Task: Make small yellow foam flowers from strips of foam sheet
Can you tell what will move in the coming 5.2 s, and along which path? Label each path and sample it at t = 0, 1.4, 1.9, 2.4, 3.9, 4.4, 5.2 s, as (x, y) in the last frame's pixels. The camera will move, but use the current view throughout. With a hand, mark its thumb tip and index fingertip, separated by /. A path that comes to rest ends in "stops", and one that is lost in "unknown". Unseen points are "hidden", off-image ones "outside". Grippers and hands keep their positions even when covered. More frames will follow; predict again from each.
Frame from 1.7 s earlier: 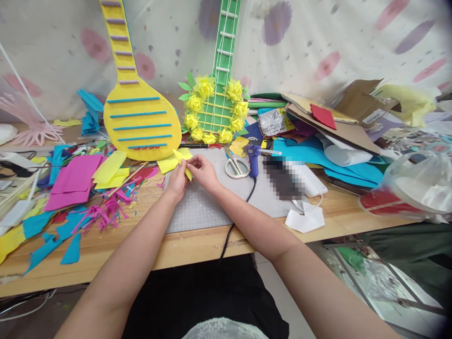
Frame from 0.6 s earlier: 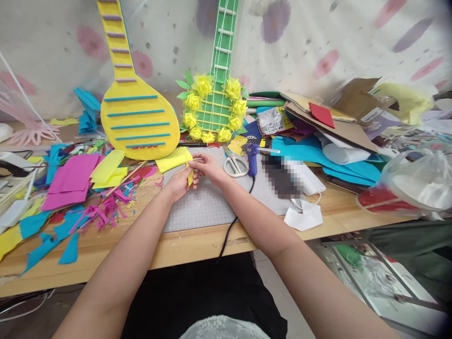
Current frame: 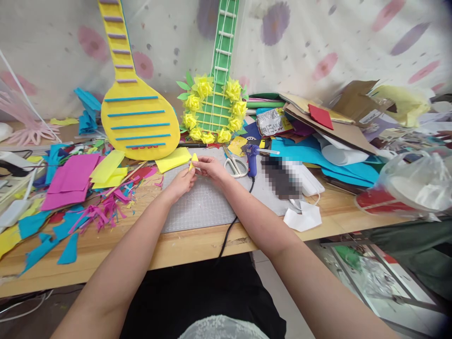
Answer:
folded yellow foam strip: (193, 163) (191, 162) (178, 155) (173, 159) (171, 157) (190, 162) (191, 162)
small tape roll: hidden hidden (245, 132) hidden (212, 167) hidden hidden
left hand: (199, 167)/(199, 174) (196, 164)/(195, 174) (184, 158)/(186, 166) (174, 156)/(181, 161) (178, 159)/(180, 163) (195, 169)/(195, 176) (197, 170)/(198, 176)
right hand: (190, 161)/(193, 162) (192, 154)/(194, 158) (198, 157)/(198, 158) (254, 135)/(255, 134) (209, 162)/(208, 157) (189, 166)/(193, 172) (189, 163)/(194, 169)

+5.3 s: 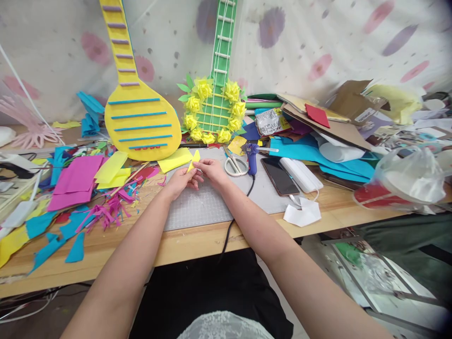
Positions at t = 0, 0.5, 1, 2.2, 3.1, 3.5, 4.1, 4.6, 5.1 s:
folded yellow foam strip: (194, 161) (197, 158) (201, 158) (203, 158) (195, 167) (195, 166) (193, 168) (182, 157) (179, 158)
small tape roll: hidden hidden hidden hidden hidden hidden hidden (212, 165) (199, 166)
left hand: (199, 169)/(201, 174) (198, 168)/(199, 172) (201, 168)/(201, 174) (199, 171)/(199, 177) (195, 167)/(196, 173) (197, 168)/(201, 173) (200, 173)/(201, 176) (189, 160)/(188, 168) (191, 162)/(189, 165)
right hand: (192, 162)/(198, 168) (194, 158)/(204, 166) (192, 161)/(196, 166) (201, 154)/(208, 161) (190, 166)/(196, 171) (195, 161)/(199, 165) (195, 160)/(199, 163) (212, 168)/(214, 166) (204, 165)/(203, 166)

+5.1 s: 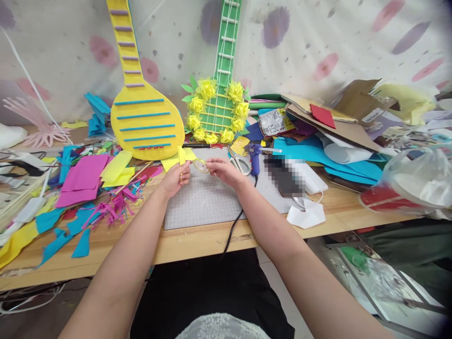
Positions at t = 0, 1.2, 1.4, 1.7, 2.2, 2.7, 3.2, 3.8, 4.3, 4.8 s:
folded yellow foam strip: (182, 157) (189, 159) (189, 161) (192, 164) (188, 158) (177, 157) (186, 159) (189, 159) (190, 159) (181, 155)
small tape roll: (202, 166) (203, 172) (202, 174) (203, 176) (197, 172) (211, 165) (208, 167) (209, 169) (205, 169) (206, 175)
left hand: (193, 162)/(192, 164) (195, 166)/(194, 169) (197, 170)/(197, 170) (201, 174)/(197, 174) (192, 166)/(191, 170) (191, 163)/(187, 163) (196, 167)/(192, 166) (196, 167)/(193, 168) (196, 168)/(192, 169) (190, 161)/(190, 163)
right hand: (206, 165)/(205, 166) (206, 167)/(206, 171) (204, 169)/(205, 174) (201, 169)/(203, 176) (203, 169)/(200, 173) (197, 172)/(205, 170) (194, 176)/(204, 173) (196, 173)/(211, 172) (196, 171)/(198, 167) (198, 163)/(199, 164)

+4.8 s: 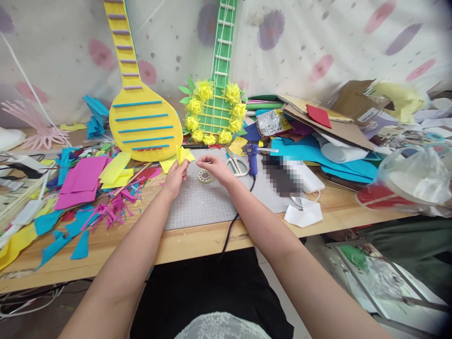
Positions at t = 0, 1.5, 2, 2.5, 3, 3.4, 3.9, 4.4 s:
folded yellow foam strip: (179, 155) (177, 158) (184, 154) (182, 146) (179, 151) stops
small tape roll: (205, 175) (197, 176) (192, 174) (186, 169) (184, 173) stops
white-handled scissors: (235, 164) (235, 164) (232, 164) (229, 163) (220, 165) (215, 167) (214, 167) (227, 163)
left hand: (189, 162)/(188, 163) (191, 161)/(186, 165) (190, 159)/(189, 160) (188, 153)/(186, 154) (184, 158)/(182, 160) stops
right hand: (196, 163)/(198, 165) (197, 172)/(201, 167) (219, 167)/(221, 162) (232, 168)/(234, 165) (221, 175)/(225, 166) (216, 176)/(223, 167) (214, 175)/(222, 167) (228, 165)/(234, 161)

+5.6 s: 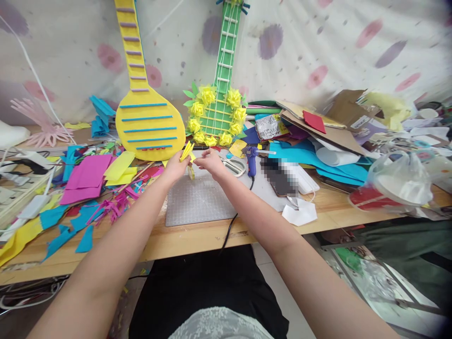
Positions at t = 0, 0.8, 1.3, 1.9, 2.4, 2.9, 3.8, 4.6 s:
folded yellow foam strip: (186, 152) (179, 153) (177, 156) (180, 154) (181, 151) (183, 156) (195, 168) (202, 170)
small tape roll: (191, 172) (189, 174) (187, 174) (188, 173) (194, 170) (200, 166) (210, 166) (213, 160)
left hand: (190, 156)/(191, 157) (187, 163)/(184, 160) (184, 166)/(183, 162) (186, 166)/(184, 161) (190, 163)/(187, 157) (195, 163)/(189, 159) (202, 170)/(204, 173) (203, 166)/(207, 173)
right hand: (194, 161)/(203, 155) (226, 149)/(225, 138) (227, 150)/(229, 145) (232, 142)/(231, 138) (190, 170)/(193, 163) (197, 167)/(195, 162) (209, 155)/(211, 157) (202, 162)/(207, 155)

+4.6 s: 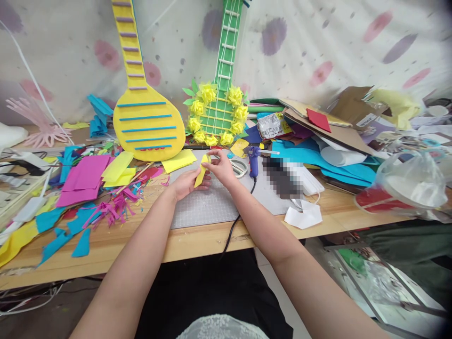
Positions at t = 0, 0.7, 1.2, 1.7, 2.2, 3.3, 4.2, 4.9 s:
folded yellow foam strip: (202, 170) (201, 172) (201, 170) (196, 158) (199, 160) (198, 167) (198, 165) (193, 161)
left hand: (204, 167)/(208, 173) (207, 173)/(209, 176) (206, 170)/(210, 174) (198, 157)/(204, 158) (201, 163)/(205, 166) (201, 167)/(205, 169) (198, 160)/(207, 166) (195, 160)/(202, 162)
right hand: (203, 163)/(208, 155) (203, 162)/(209, 155) (204, 159)/(211, 154) (202, 151)/(210, 148) (203, 154)/(210, 151) stops

